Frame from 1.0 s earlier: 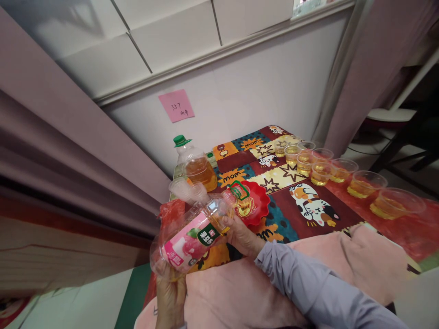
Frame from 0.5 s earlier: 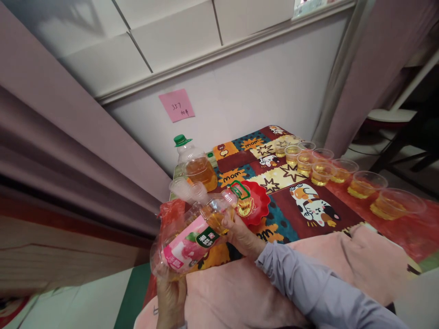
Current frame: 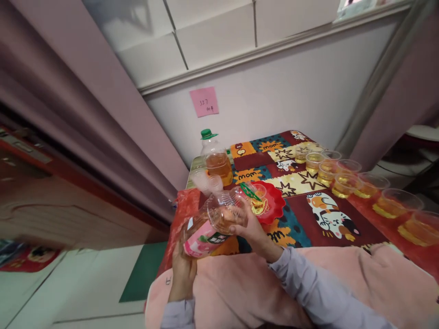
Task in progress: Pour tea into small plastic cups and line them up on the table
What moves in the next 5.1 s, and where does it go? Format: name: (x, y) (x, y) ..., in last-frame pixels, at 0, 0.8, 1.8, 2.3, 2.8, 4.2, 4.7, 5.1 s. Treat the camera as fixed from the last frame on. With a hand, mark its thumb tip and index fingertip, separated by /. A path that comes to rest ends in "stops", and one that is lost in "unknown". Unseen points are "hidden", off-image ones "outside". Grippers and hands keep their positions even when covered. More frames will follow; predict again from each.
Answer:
clear tea bottle with pink label: (211, 224) (204, 223) (205, 215) (205, 216) (205, 216) (212, 216) (214, 221) (213, 226)
small clear plastic cup: (258, 199) (258, 199) (257, 196) (327, 184) (363, 195) (361, 203) stops
left hand: (190, 230)/(191, 222) (202, 243)/(189, 203) (202, 232)/(186, 203) (203, 233)/(186, 203) (203, 233)/(187, 203) (212, 244)/(192, 206) (215, 253)/(193, 210) (214, 262)/(190, 213)
right hand: (227, 229)/(233, 195) (229, 225)/(232, 195) (251, 198)/(258, 187) (320, 188)/(332, 179) (352, 196)/(369, 193) (349, 192)/(350, 182) (234, 187)/(231, 188) (218, 188)/(218, 190)

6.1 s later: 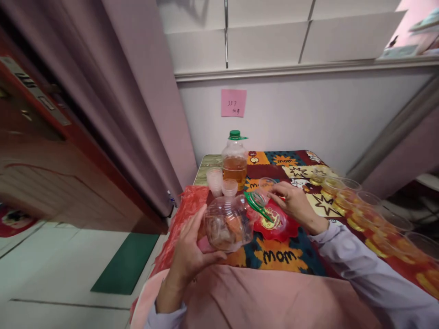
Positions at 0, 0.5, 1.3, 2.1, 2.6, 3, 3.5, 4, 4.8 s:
clear tea bottle with pink label: (228, 223) (228, 218) (233, 216) (229, 229) (226, 227) stops
small clear plastic cup: (265, 191) (271, 209) (272, 208) stops
left hand: (226, 258)/(206, 207) (229, 245)/(207, 201) (233, 240)/(213, 200) (199, 222)/(193, 209) (193, 229)/(195, 224) (190, 229)/(191, 219) (198, 232)/(191, 215) (202, 229)/(193, 216) (199, 232)/(194, 220)
right hand: (268, 192)/(268, 198) (279, 206)/(275, 199) (271, 208)/(279, 189) (249, 238)/(249, 202) (252, 234)/(250, 202) (249, 230)/(248, 201) (247, 222)/(246, 203) (252, 222)/(247, 203) (255, 217)/(247, 203)

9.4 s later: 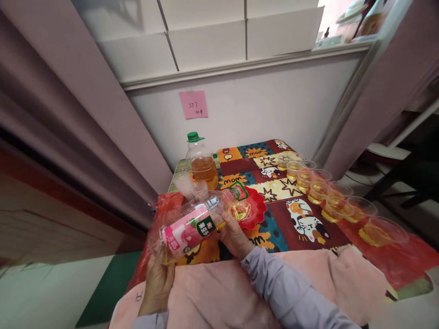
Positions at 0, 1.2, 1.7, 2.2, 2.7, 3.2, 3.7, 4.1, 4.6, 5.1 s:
clear tea bottle with pink label: (192, 228) (193, 227) (193, 227) (193, 227) (193, 227) (193, 227) (194, 228) (194, 227) (195, 225) (195, 217)
left hand: (166, 238)/(164, 231) (164, 240)/(165, 235) (164, 239)/(163, 236) (165, 239)/(163, 232) (165, 238)/(163, 229) (166, 237)/(161, 227) (164, 237)/(164, 231) (164, 239)/(164, 232) (152, 238)/(166, 228) (195, 242)/(172, 209)
right hand: (221, 212)/(213, 202) (221, 211)/(212, 203) (222, 211)/(213, 202) (221, 211)/(212, 202) (221, 210)/(212, 204) (221, 210)/(212, 203) (221, 210)/(213, 201) (221, 211)/(214, 202) (210, 226)/(217, 198) (192, 242)/(203, 203)

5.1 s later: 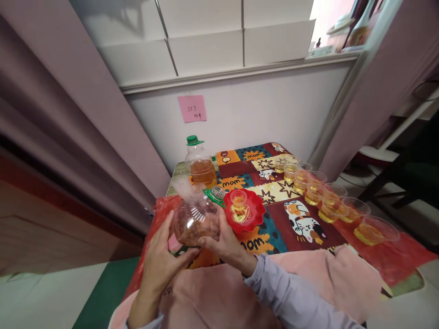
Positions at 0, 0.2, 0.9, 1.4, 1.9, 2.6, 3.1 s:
clear tea bottle with pink label: (195, 220) (190, 222) (185, 227) (189, 229) (187, 230) (186, 235) (189, 235)
small clear plastic cup: (239, 203) (239, 203) (236, 203) (251, 184) (272, 163) (268, 167) (268, 169)
left hand: (195, 245)/(172, 213) (191, 244)/(167, 215) (188, 248)/(163, 218) (192, 249)/(166, 219) (184, 251)/(162, 220) (184, 255)/(163, 223) (189, 258)/(163, 224)
right hand: (194, 245)/(203, 205) (206, 248)/(210, 201) (234, 205)/(238, 193) (248, 182)/(254, 177) (267, 162)/(272, 155) (263, 168)/(269, 162) (261, 167)/(270, 159)

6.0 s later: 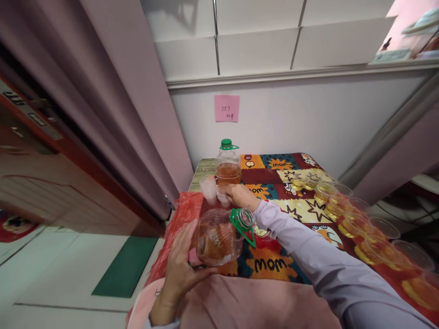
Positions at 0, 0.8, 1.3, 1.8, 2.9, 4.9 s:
clear tea bottle with pink label: (218, 238) (212, 235) (212, 231) (224, 227) (218, 237) (218, 236)
small clear plastic cup: (224, 194) (262, 214) (266, 216) stops
left hand: (216, 270)/(195, 223) (213, 262)/(191, 220) (213, 258)/(192, 219) (225, 254)/(201, 215) (196, 245)/(190, 229) unknown
right hand: (227, 196)/(224, 197) (264, 213)/(266, 218) (269, 215)/(267, 206) (229, 261)/(233, 209) (241, 239)/(240, 209) (248, 228)/(235, 214)

